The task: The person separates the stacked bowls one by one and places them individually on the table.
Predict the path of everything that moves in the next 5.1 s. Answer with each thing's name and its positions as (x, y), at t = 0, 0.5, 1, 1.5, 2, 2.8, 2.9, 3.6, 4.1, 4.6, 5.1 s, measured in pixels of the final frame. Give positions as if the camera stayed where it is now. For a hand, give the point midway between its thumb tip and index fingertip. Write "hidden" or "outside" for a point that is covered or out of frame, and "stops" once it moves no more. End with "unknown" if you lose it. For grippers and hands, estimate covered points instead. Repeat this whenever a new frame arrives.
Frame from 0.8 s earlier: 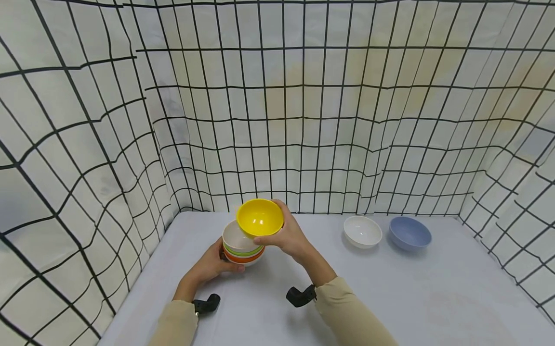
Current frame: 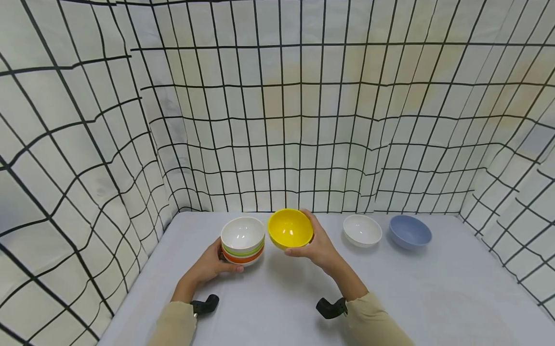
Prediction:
yellow bowl: (290, 229) (299, 233) (303, 237) (307, 241) (315, 237) (317, 233) stops
right hand: (281, 228) (288, 234) (293, 236) (297, 240) (307, 238) (309, 234) stops

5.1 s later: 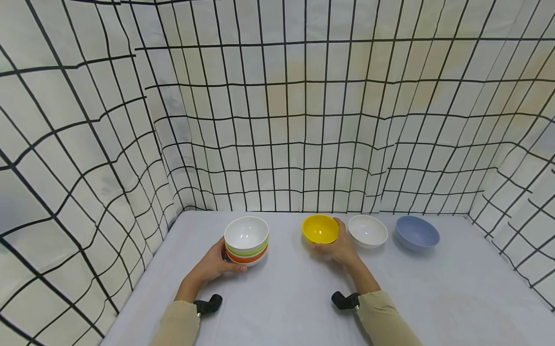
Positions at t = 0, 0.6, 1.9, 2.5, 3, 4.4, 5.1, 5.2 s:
right hand: (313, 231) (314, 231) (313, 217) (297, 218) (272, 230) (239, 232) stops

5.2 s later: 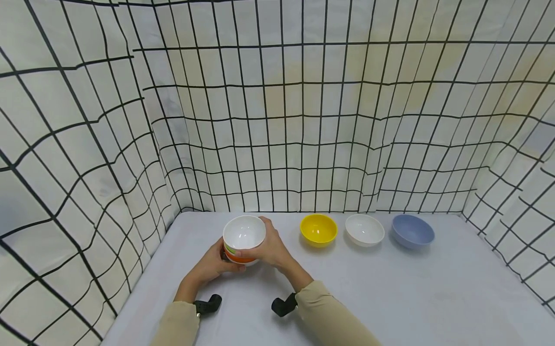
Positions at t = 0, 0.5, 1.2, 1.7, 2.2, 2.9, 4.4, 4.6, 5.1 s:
white bowl: (245, 233) (244, 232) (251, 224) (263, 224) (272, 230) (317, 240) (411, 263) (418, 265) (431, 269)
right hand: (235, 232) (236, 231) (243, 224) (254, 224) (264, 230) (307, 241) (400, 261) (408, 263) (422, 267)

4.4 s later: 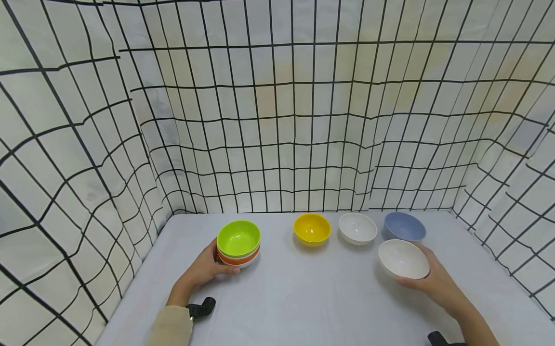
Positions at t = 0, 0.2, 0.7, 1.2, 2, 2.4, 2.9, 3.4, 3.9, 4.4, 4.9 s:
white bowl: (403, 260) (410, 262) (422, 266) (428, 267) (431, 266) stops
right hand: (393, 258) (400, 260) (414, 264) (420, 266) (423, 265) stops

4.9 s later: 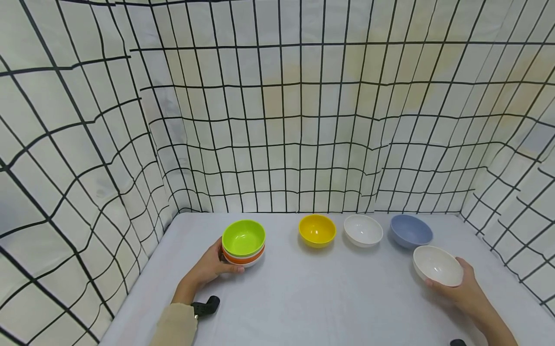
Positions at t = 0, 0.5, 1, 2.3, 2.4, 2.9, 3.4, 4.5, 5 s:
right hand: (430, 265) (437, 254) (382, 245) (260, 240) (256, 239) (244, 237) (237, 237) stops

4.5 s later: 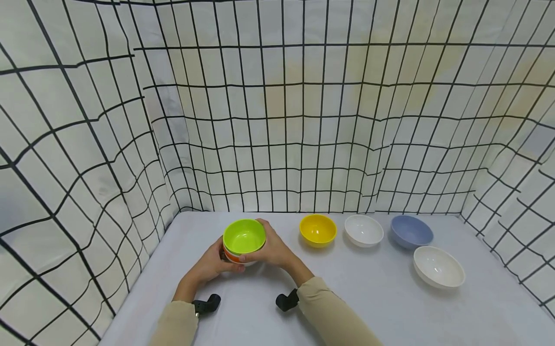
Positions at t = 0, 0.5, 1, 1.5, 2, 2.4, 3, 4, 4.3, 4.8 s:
lime green bowl: (245, 236) (244, 236) (245, 236) (245, 233) (251, 227) (257, 228) (271, 243) (329, 265) (336, 260) (351, 258)
right hand: (236, 236) (235, 236) (235, 236) (238, 231) (243, 227) (249, 228) (263, 242) (318, 263) (328, 258) (340, 257)

